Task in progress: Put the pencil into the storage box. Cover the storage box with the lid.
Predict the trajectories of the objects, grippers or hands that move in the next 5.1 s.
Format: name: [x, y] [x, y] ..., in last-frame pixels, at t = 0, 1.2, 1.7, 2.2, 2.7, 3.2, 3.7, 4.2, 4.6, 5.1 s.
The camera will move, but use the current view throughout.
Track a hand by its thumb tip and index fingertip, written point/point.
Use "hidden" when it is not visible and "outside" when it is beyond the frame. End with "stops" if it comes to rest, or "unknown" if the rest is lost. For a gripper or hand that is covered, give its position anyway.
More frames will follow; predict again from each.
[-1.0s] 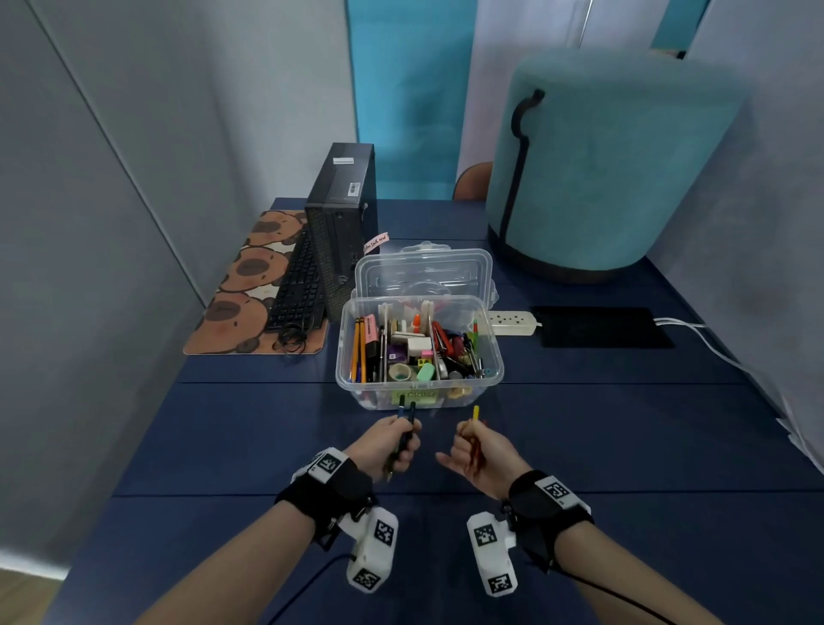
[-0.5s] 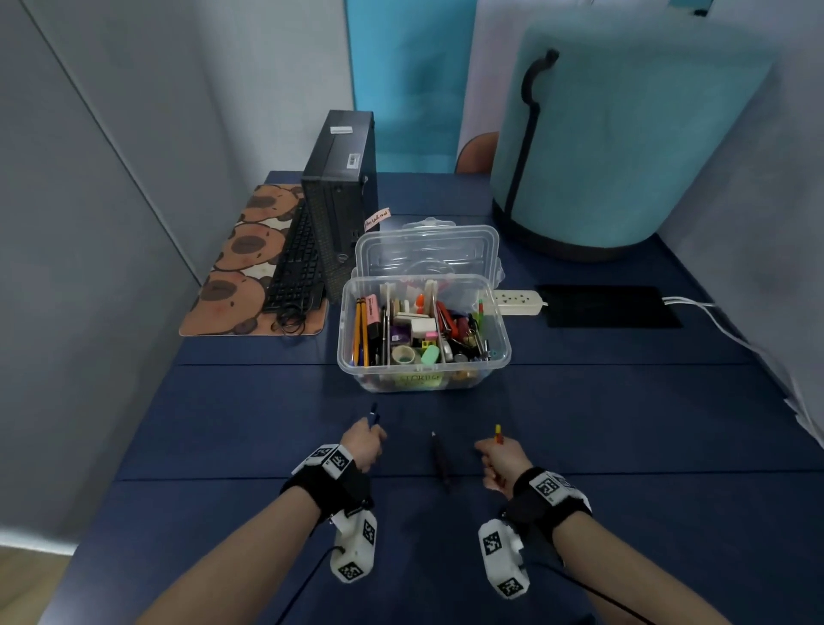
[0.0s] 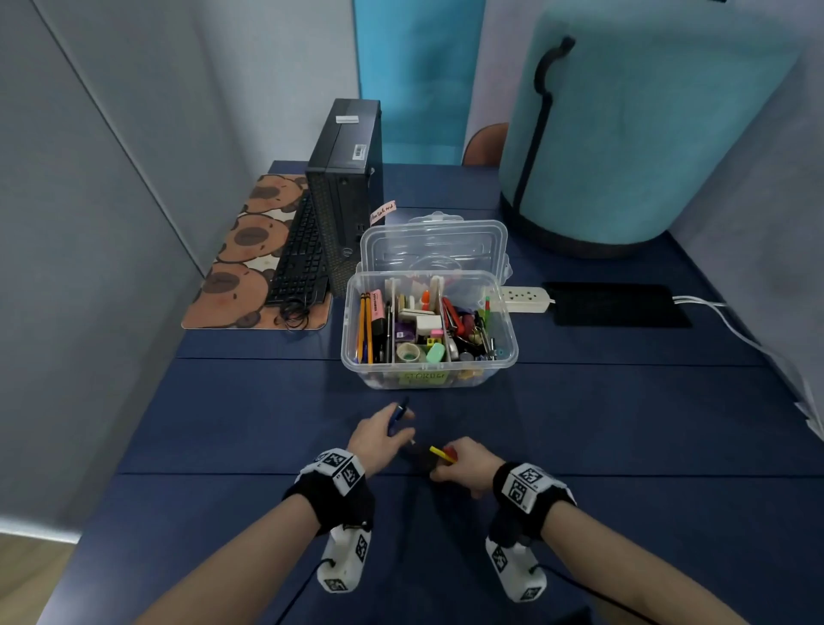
bunch of red and yellow pencils: [445, 456] [471, 379] [466, 373] [467, 378] [455, 342] [423, 327] [377, 297] [369, 318] [368, 326] [373, 328]
left hand: [412, 429]/[411, 423] [383, 299]/[390, 302] [378, 292]/[382, 292] [382, 289]/[390, 284] [378, 293]/[382, 288] [375, 270]/[383, 274] [326, 314]/[332, 316] [335, 316]/[347, 322] [353, 312]/[349, 294] [360, 307]/[351, 287]
right hand: [430, 476]/[446, 472] [449, 346]/[442, 357] [441, 342]/[434, 354] [442, 347]/[434, 361] [425, 320]/[416, 319] [411, 303]/[399, 303] [369, 287]/[360, 287] [355, 281]/[361, 296] [360, 286]/[361, 294] [389, 267]/[385, 270]

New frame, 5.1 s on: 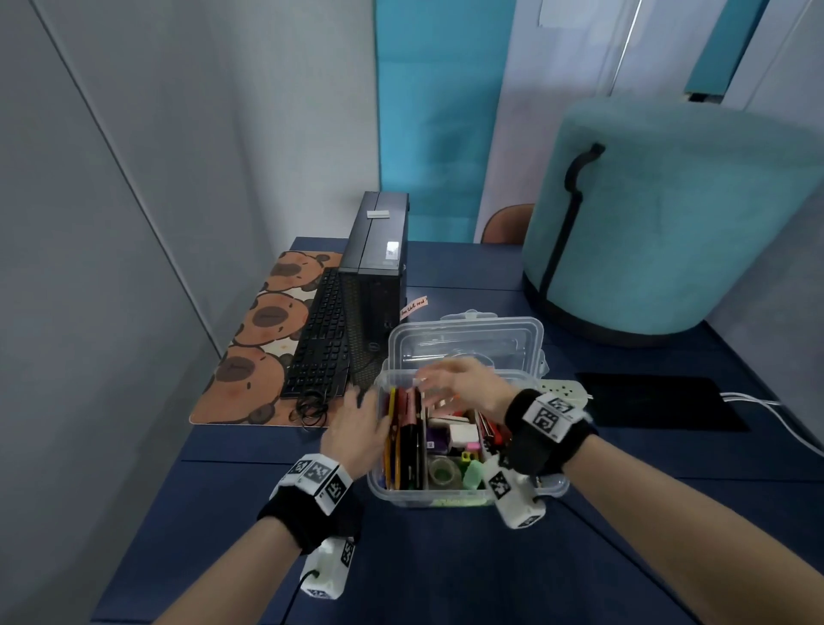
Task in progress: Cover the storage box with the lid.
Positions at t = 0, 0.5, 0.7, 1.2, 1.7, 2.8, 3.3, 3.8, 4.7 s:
clear plastic lid with pink handle: [466, 344] [460, 346] [459, 345] [476, 347] [464, 421] [467, 423] [466, 423] [464, 422] [458, 430]
left hand: [388, 415]/[378, 389] [379, 429]/[387, 424] [379, 433]/[385, 428] [383, 426]/[390, 436] [395, 437]/[385, 445] [391, 446]/[383, 429] [398, 426]/[389, 414] [477, 508]/[483, 443] [449, 465]/[426, 394]
right hand: [424, 377]/[417, 376] [504, 330]/[488, 309] [502, 330]/[495, 330] [550, 370]/[539, 360] [522, 494]/[513, 490] [554, 443]/[550, 431] [565, 455]/[545, 420] [533, 445]/[533, 419] [467, 383]/[466, 363]

